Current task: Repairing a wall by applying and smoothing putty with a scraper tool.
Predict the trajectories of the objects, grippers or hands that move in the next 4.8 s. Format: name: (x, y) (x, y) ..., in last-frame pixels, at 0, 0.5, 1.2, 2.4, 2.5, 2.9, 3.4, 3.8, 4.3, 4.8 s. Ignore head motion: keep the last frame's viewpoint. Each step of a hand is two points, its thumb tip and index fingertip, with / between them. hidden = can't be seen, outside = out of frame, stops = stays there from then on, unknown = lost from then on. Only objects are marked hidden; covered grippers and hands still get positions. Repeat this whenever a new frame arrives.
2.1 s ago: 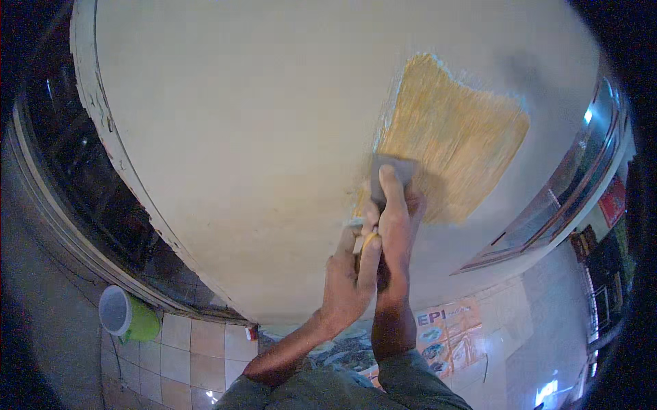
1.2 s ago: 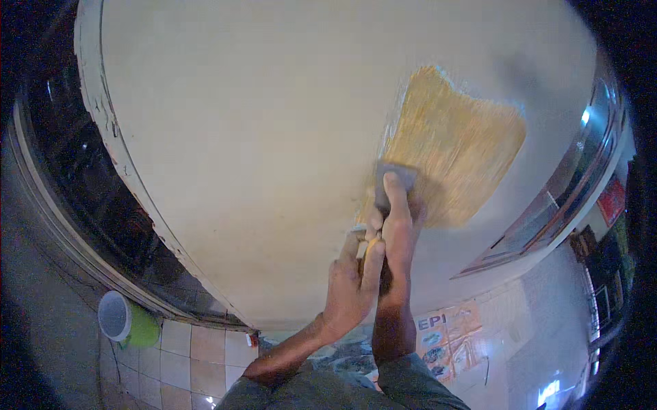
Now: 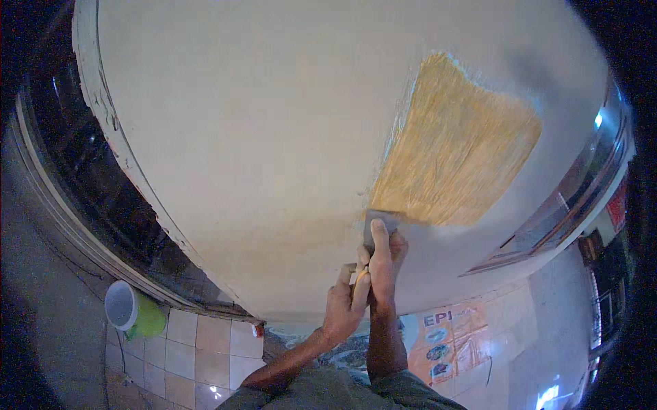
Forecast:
metal putty scraper with yellow handle: (375, 242) (373, 243) (371, 243) (366, 250) (366, 248) (362, 256) (366, 248) (366, 247) (368, 241) (375, 227)
left hand: (365, 276)/(362, 271) (362, 278)/(359, 273) (358, 278)/(354, 271) (351, 282)/(345, 273) (353, 282)/(347, 273) (351, 286)/(344, 277) (351, 278)/(347, 271) (349, 269)/(352, 269) (329, 257)/(310, 223) (328, 244)/(316, 203)
right hand: (378, 219)/(374, 237) (377, 221)/(375, 240) (374, 219)/(369, 240) (372, 227)/(365, 246) (374, 227)/(365, 246) (369, 233)/(358, 249) (370, 227)/(360, 249) (360, 248)/(360, 248) (356, 246)/(372, 220) (363, 230)/(376, 209)

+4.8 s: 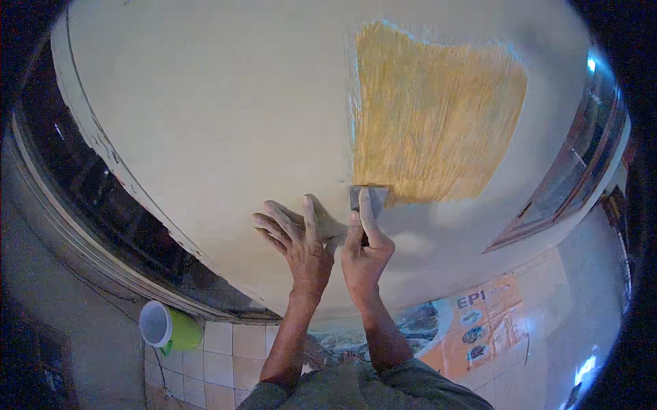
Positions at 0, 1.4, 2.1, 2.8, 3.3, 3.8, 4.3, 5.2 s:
metal putty scraper with yellow handle: (366, 213) (372, 215) (369, 213) (365, 210) (372, 219) (373, 212) (380, 189) (371, 219)
left hand: (330, 236)/(307, 198) (312, 221)/(311, 195) (305, 219)/(304, 195) (304, 219)/(302, 194) (312, 221)/(311, 193) (315, 216)/(315, 195) (313, 216)/(319, 193) (313, 222)/(312, 197)
right hand: (355, 218)/(364, 195) (361, 216)/(366, 194) (360, 213)/(362, 188) (355, 210)/(358, 184) (365, 221)/(369, 192) (364, 217)/(371, 188) (369, 194)/(374, 167) (362, 227)/(367, 195)

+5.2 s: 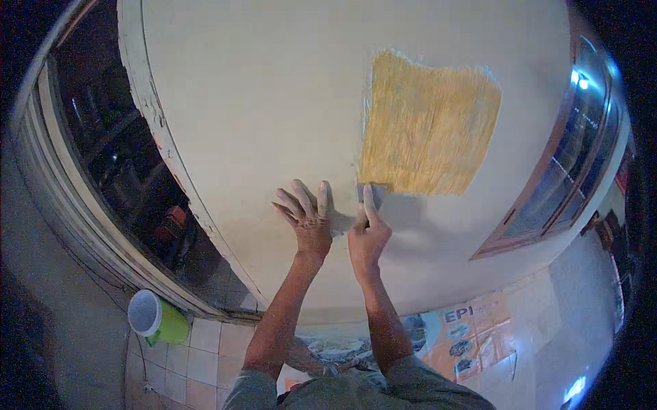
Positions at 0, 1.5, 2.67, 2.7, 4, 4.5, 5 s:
metal putty scraper with yellow handle: (370, 206) (366, 201) (367, 190) (367, 192) (366, 220) (371, 221) (364, 194)
left hand: (318, 210)/(321, 184) (351, 241)/(362, 242) (356, 219)/(365, 232) (357, 222)/(365, 235) (355, 246)/(361, 256) (358, 245)/(363, 257) (354, 224)/(361, 239)
right hand: (362, 213)/(368, 184) (360, 205)/(370, 181) (363, 176)/(362, 196) (362, 180)/(362, 199) (358, 208)/(361, 223) (364, 209)/(362, 224) (359, 184)/(358, 205)

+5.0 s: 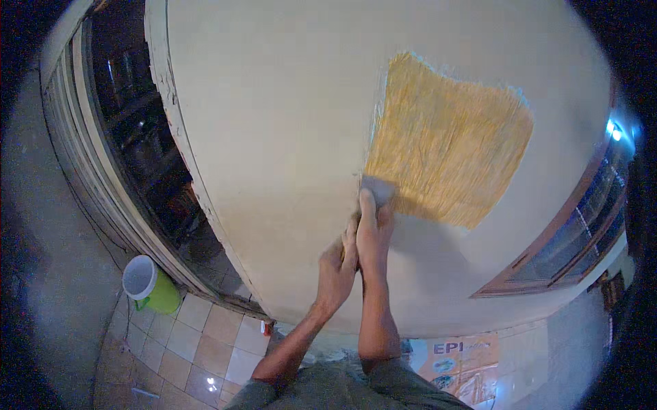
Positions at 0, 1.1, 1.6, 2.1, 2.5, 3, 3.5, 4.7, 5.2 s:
metal putty scraper with yellow handle: (370, 208) (373, 208) (373, 206) (373, 212) (365, 221) (365, 232) (369, 213) stops
left hand: (351, 237)/(357, 254) (359, 234)/(363, 244) (360, 235)/(363, 243) (356, 240)/(360, 252) (353, 249)/(357, 258) (350, 257)/(353, 264) (356, 237)/(358, 251) stops
right hand: (366, 196)/(360, 217) (369, 185)/(366, 201) (368, 188)/(365, 208) (367, 197)/(365, 211) (362, 206)/(361, 222) (360, 216)/(356, 234) (368, 193)/(361, 212) stops

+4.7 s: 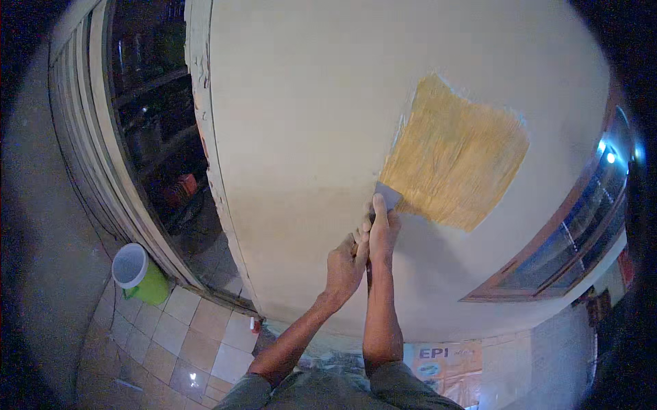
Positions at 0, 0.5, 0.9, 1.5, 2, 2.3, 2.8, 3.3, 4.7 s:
metal putty scraper with yellow handle: (377, 211) (377, 214) (389, 184) (383, 206) (382, 209) (388, 178) (385, 175) (392, 156) (402, 149)
left hand: (364, 235)/(361, 246) (365, 235)/(363, 247) (376, 209)/(370, 222) (374, 227)/(374, 243) (371, 227)/(370, 243) (379, 202)/(377, 218) (376, 201)/(373, 216) (382, 185)/(377, 202) (389, 178)/(384, 198)
right hand: (379, 192)/(372, 208) (379, 195)/(373, 211) (388, 167)/(379, 184) (382, 185)/(376, 200) (379, 185)/(374, 203) (386, 155)/(383, 175) (384, 156)/(380, 176) (392, 141)/(382, 160) (400, 127)/(392, 150)

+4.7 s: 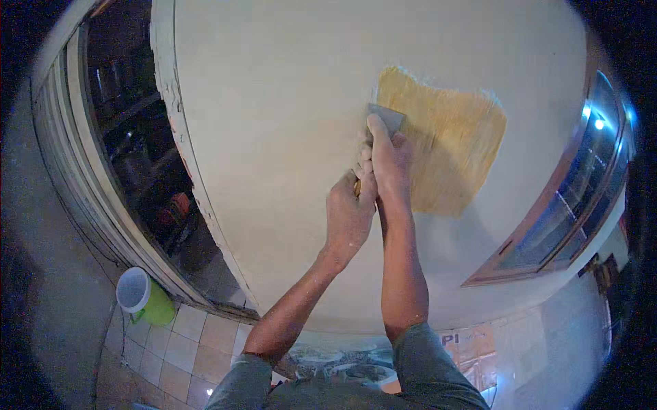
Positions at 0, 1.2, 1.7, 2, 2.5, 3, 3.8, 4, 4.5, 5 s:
metal putty scraper with yellow handle: (377, 142) (366, 186) (373, 189) (374, 213) (364, 242) (391, 237) (367, 234) (372, 206) (372, 220) (374, 228)
left hand: (367, 173)/(365, 194) (360, 205)/(358, 223) (366, 215)/(359, 229) (319, 215)/(299, 181) (330, 238)/(307, 198) (319, 241)/(305, 202) stops
right hand: (372, 121)/(367, 145) (367, 157)/(361, 177) (372, 160)/(369, 179) (371, 187)/(368, 202) (362, 217)/(356, 234) (383, 229)/(390, 215) (356, 243)/(366, 212) (364, 217)/(368, 189) (367, 231)/(367, 205) (369, 238)/(368, 208)

